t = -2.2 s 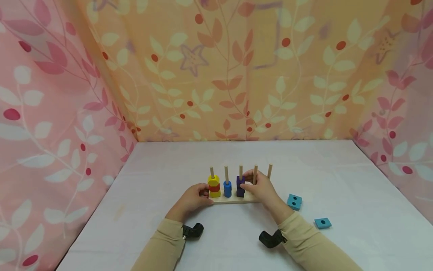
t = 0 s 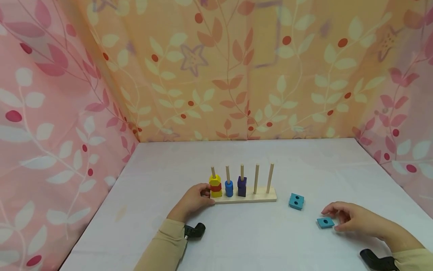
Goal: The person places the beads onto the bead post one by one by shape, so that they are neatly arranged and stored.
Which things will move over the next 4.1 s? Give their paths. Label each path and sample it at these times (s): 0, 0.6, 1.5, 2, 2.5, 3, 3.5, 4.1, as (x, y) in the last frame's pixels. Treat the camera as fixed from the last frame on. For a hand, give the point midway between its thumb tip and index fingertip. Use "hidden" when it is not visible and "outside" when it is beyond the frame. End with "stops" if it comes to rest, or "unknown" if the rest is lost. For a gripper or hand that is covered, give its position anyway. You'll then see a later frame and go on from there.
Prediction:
teal half-round wooden bead: (325, 222) (326, 224) (287, 165) (263, 157) (255, 159) (257, 161) (257, 166) (256, 180)
right hand: (329, 222) (326, 226) (287, 167) (264, 158) (256, 161) (257, 164) (258, 168) (258, 182)

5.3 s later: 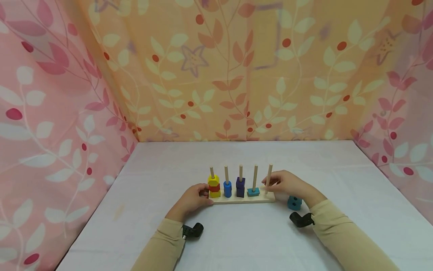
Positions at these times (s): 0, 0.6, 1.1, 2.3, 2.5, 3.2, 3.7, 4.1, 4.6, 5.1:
teal half-round wooden bead: (296, 199) (296, 199) (295, 199) (285, 170) (280, 160) (259, 159) (257, 164) (256, 169) (254, 181) (254, 188)
right hand: (265, 188) (293, 196) (297, 202) (286, 172) (282, 162) (260, 160) (258, 166) (259, 171) (257, 183) (257, 189)

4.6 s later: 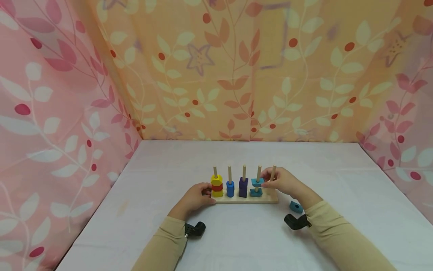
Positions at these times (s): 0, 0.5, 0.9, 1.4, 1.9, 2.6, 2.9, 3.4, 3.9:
teal half-round wooden bead: (296, 207) (296, 207) (296, 207) (296, 207) (296, 208) (296, 178) (285, 157) (264, 157) (261, 163)
right hand: (260, 184) (260, 190) (267, 189) (294, 203) (295, 212) (296, 181) (286, 160) (265, 161) (261, 166)

